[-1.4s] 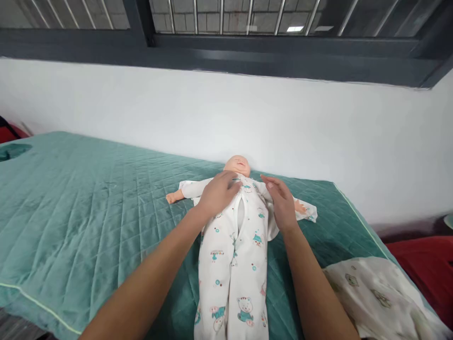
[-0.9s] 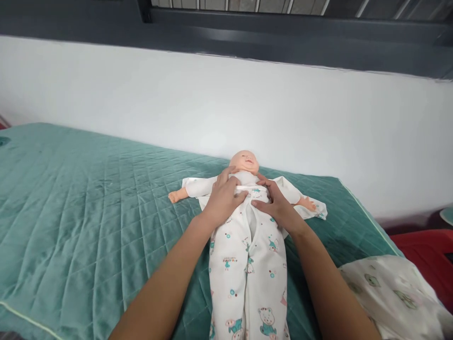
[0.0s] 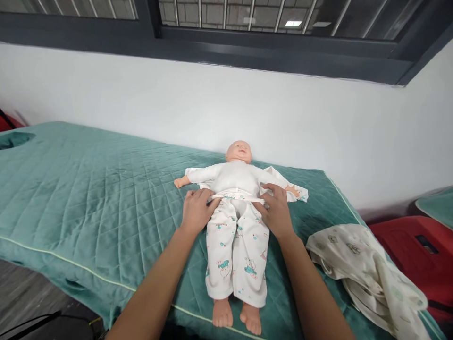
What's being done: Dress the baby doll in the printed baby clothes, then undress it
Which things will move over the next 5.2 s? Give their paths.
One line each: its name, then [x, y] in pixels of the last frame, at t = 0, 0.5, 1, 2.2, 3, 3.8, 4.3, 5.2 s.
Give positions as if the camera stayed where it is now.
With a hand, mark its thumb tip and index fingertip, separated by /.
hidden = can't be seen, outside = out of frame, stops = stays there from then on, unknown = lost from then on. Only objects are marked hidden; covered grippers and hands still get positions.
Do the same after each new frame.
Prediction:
white printed baby pants: [238, 246] [236, 248] [238, 231] [234, 237] [233, 250] [229, 332] hidden hidden
left hand: [218, 196]/[214, 197] [209, 210]/[212, 200] [220, 191]/[221, 186] [211, 221]/[216, 212] [226, 290]/[230, 230] outside/[219, 329] unknown
right hand: [255, 199]/[260, 205] [258, 208]/[268, 220] [251, 211]/[260, 196] [250, 221]/[253, 225] [226, 298]/[244, 237] outside/[264, 339] unknown

